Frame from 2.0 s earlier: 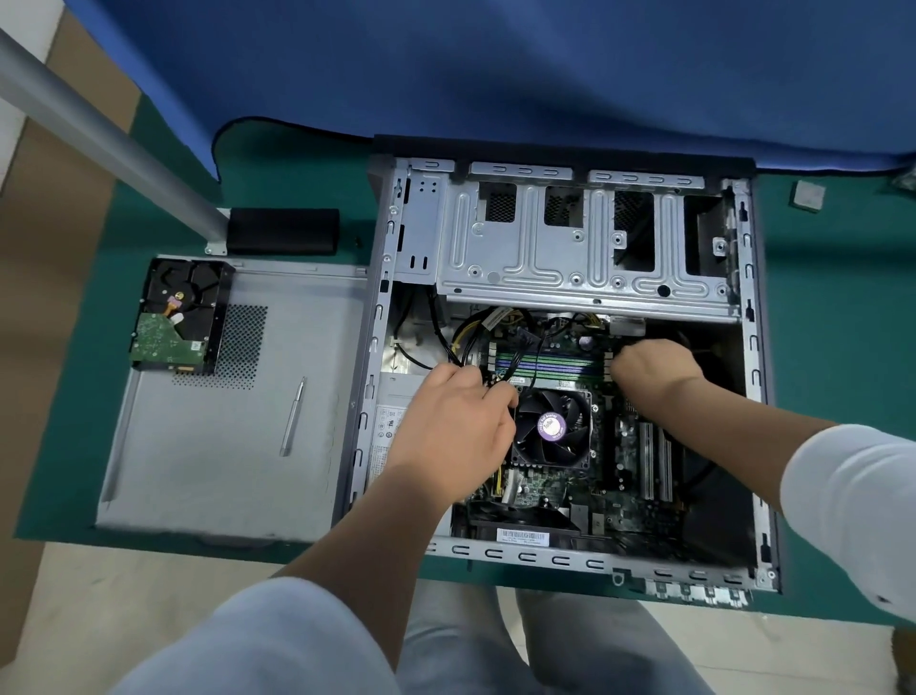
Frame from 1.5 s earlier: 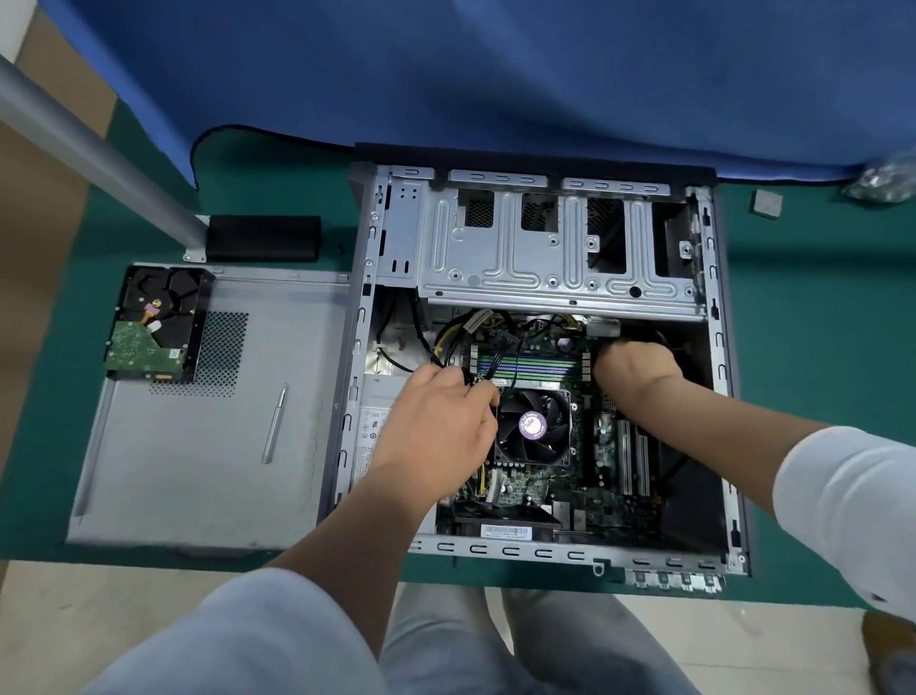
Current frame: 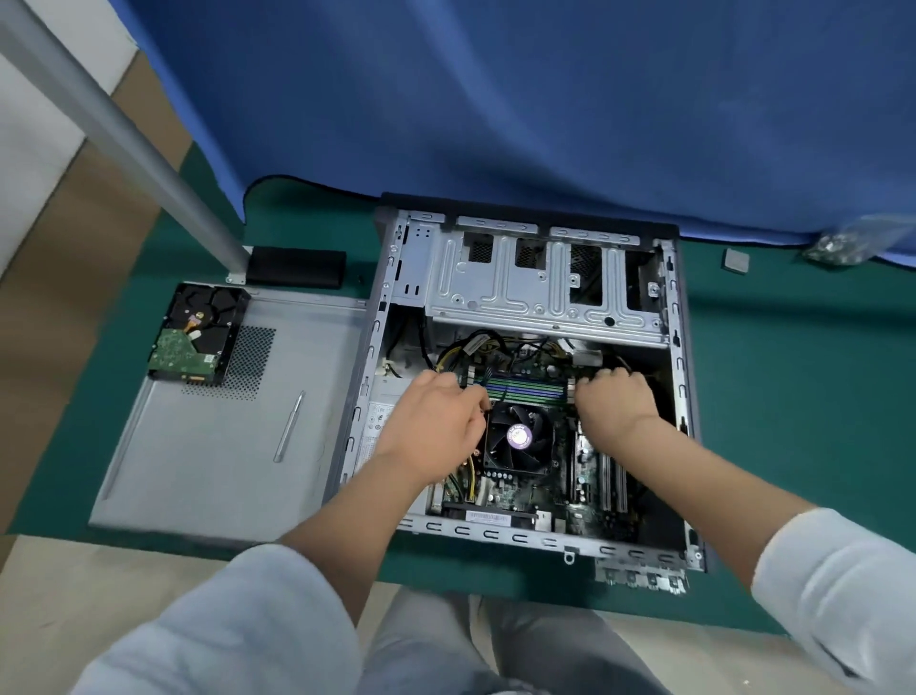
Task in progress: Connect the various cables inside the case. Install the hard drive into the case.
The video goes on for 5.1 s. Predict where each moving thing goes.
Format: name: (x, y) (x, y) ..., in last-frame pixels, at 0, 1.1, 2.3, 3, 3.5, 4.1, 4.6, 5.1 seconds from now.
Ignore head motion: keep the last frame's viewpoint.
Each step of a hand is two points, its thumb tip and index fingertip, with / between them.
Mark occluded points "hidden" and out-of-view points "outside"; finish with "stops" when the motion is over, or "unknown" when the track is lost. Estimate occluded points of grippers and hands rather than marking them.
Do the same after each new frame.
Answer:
hard drive with green circuit board: (197, 334) (197, 334) (197, 334) (280, 352) (296, 333) (569, 372) (519, 408) (557, 410)
slim silver screwdriver: (289, 427) (291, 409) (383, 342) (384, 343) (404, 346) (665, 388) (681, 420) (645, 412)
left hand: (479, 401)/(486, 402) (292, 423)/(285, 415) (284, 376)/(246, 335) (326, 384)/(257, 338) (310, 328)/(264, 300) (595, 386)/(486, 308) (478, 422)/(481, 427) (510, 404)/(515, 414)
right hand: (596, 403)/(591, 384) (411, 336)/(412, 291) (378, 340)/(380, 346) (382, 352)/(379, 347) (372, 335)/(387, 344) (606, 362)/(642, 378) (649, 399)/(660, 419) (631, 452)/(629, 421)

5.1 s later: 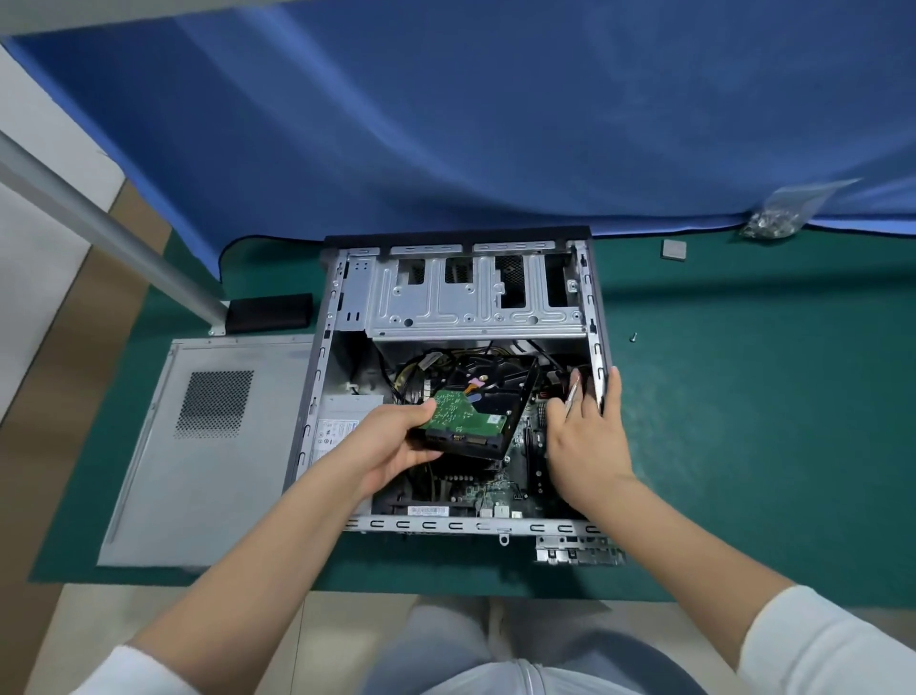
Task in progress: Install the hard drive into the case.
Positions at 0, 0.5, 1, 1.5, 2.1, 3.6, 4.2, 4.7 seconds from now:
hard drive with green circuit board: (479, 404) (482, 391) (501, 393) (534, 385) (543, 356) (522, 286) stops
slim silver screwdriver: (570, 397) (555, 385) (549, 409) (521, 452) (537, 433) (465, 358) (411, 311) (413, 308)
left hand: (440, 405)/(448, 414) (446, 399)/(453, 409) (465, 396)/(474, 404) (501, 387)/(505, 383) (514, 357)/(502, 358) (316, 338)/(326, 317) (303, 345)/(313, 339) (313, 324)/(324, 326)
right hand: (564, 437)/(562, 409) (553, 416)/(546, 392) (518, 466)/(513, 399) (491, 465)/(505, 468) (493, 465)/(518, 421) (435, 361)/(455, 298) (405, 318)/(397, 271) (403, 312)/(400, 289)

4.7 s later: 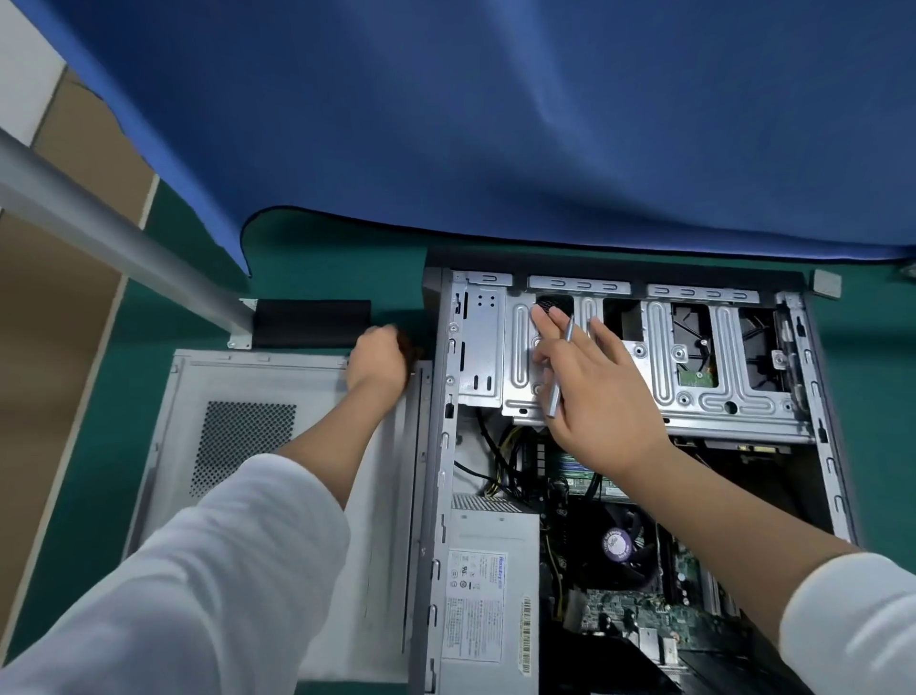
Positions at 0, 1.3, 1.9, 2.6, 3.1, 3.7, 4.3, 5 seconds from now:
slim silver screwdriver: (560, 373) (557, 373) (559, 374) (556, 373) (743, 403) (743, 413) outside outside
small silver screw: hidden hidden hidden hidden hidden hidden (733, 428) (753, 515)
left hand: (378, 348)/(389, 349) (376, 337)/(369, 327) (375, 336)/(383, 324) (376, 319)/(383, 317) (629, 386)/(636, 393) (628, 370)/(636, 369) (716, 435)/(729, 431) (745, 524)/(751, 506)
right hand: (549, 378)/(536, 338) (550, 385)/(539, 319) (547, 386)/(539, 320) (550, 388)/(538, 316) (715, 411)/(710, 356) (745, 427)/(709, 386) (910, 421)/(842, 439) (900, 550)/(850, 531)

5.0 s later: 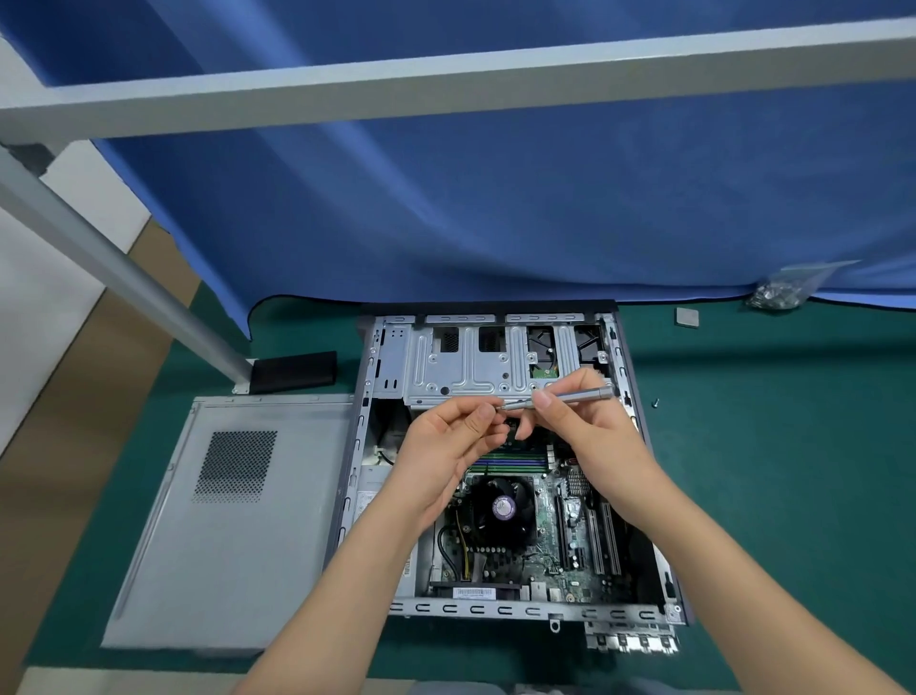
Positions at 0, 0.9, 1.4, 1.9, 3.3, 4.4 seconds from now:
slim silver screwdriver: (564, 398) (567, 400) (627, 333) (624, 337) (616, 340) (611, 339)
small silver screw: (499, 408) (513, 417) (596, 350) stops
left hand: (492, 412)/(502, 406) (522, 430)/(519, 407) (491, 409)/(521, 381) (485, 413)/(519, 386) (548, 427)/(531, 426) (537, 427)/(528, 426)
right hand: (536, 396)/(538, 403) (540, 401)/(550, 402) (612, 329)/(618, 337) (614, 330)/(625, 335) (635, 335)/(623, 329) (610, 321)/(619, 318)

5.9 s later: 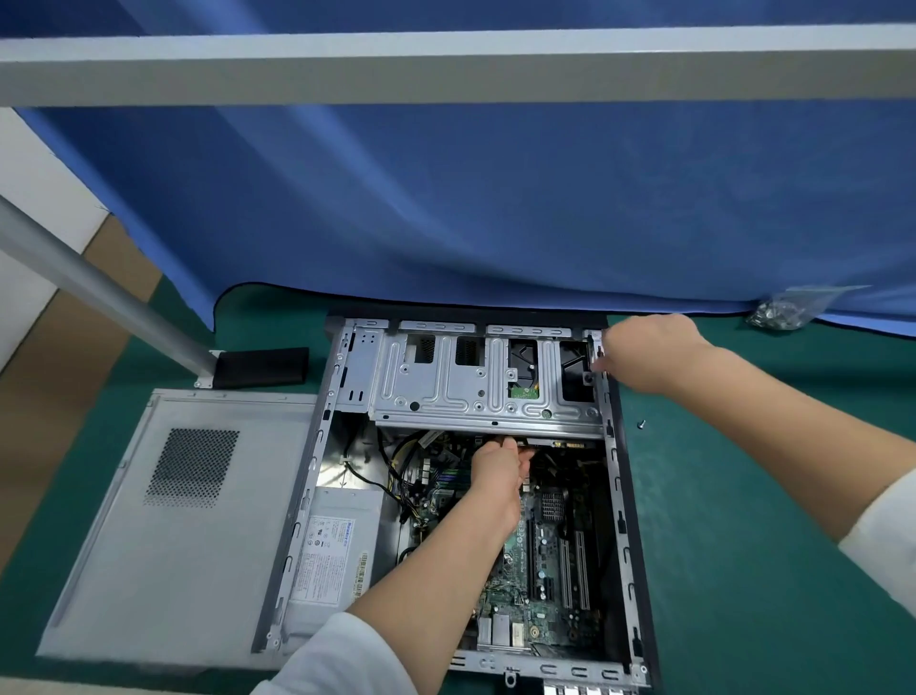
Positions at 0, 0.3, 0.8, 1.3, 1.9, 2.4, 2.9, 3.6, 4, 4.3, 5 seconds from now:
slim silver screwdriver: (598, 363) (593, 359) (593, 354) (593, 365) (575, 386) (583, 394) (564, 408) (552, 431) (552, 427) (560, 396) (524, 388)
small silver screw: hidden hidden hidden hidden hidden hidden hidden (495, 423) (500, 424) (523, 409) (506, 410)
left hand: (512, 448)/(514, 443) (513, 451)/(506, 447) (512, 446)/(505, 443) (511, 445)/(502, 443) (470, 412)/(475, 410) (482, 388)/(482, 389) (476, 391)/(472, 386) (486, 422)/(493, 416) (491, 423)/(502, 411) (488, 431)/(486, 440) (503, 422)/(506, 436)
right hand: (591, 350)/(615, 350) (593, 345)/(602, 346) (591, 345)/(602, 339) (590, 358)/(614, 359) (574, 386)/(573, 402) (580, 391)/(577, 393) (556, 404)/(556, 403) (542, 425)/(541, 428) (542, 427)/(542, 422) (555, 398)/(552, 399) (535, 375)/(516, 375)

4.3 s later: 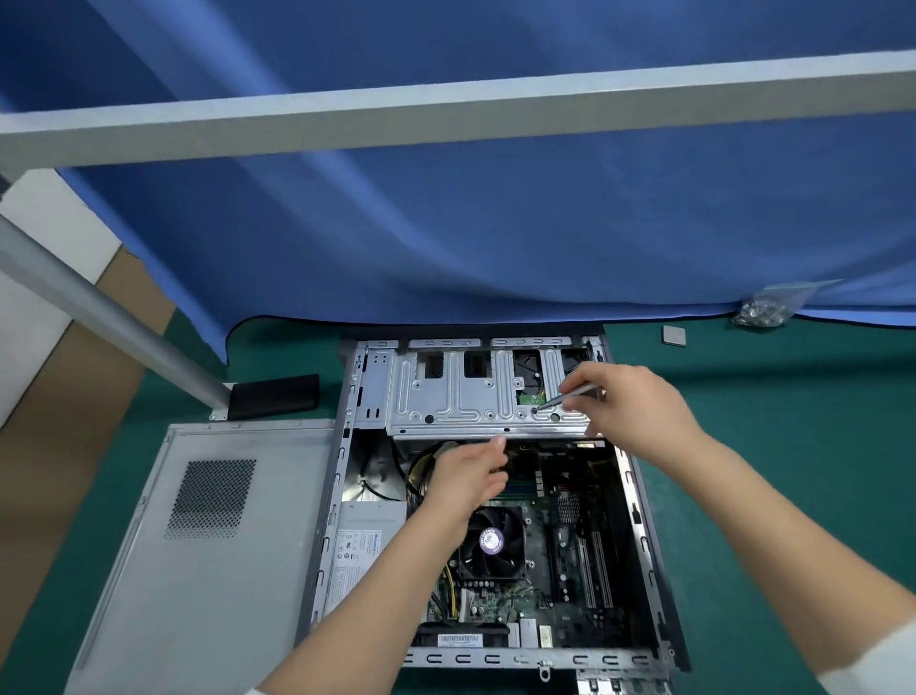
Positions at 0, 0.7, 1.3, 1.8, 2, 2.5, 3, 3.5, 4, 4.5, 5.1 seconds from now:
slim silver screwdriver: (568, 396) (534, 393) (534, 391) (533, 392) (533, 392) (533, 394) (534, 392) (541, 385) (547, 381) (545, 392) (548, 388)
left hand: (502, 435)/(501, 446) (515, 428)/(518, 442) (515, 427)/(519, 444) (513, 426)/(518, 444) (513, 426)/(518, 443) (513, 427)/(517, 443) (513, 426)/(519, 444) (503, 439)/(491, 459) (530, 408)/(520, 403) (521, 417)/(522, 416) (513, 412)/(501, 398)
right hand: (564, 398)/(561, 399) (543, 380)/(524, 381) (542, 377)/(525, 381) (539, 380)/(524, 382) (538, 379)/(523, 382) (541, 379)/(526, 382) (540, 380)/(525, 384) (543, 379)/(533, 381) (548, 382)/(538, 383) (544, 390)/(536, 390) (549, 384)/(537, 384)

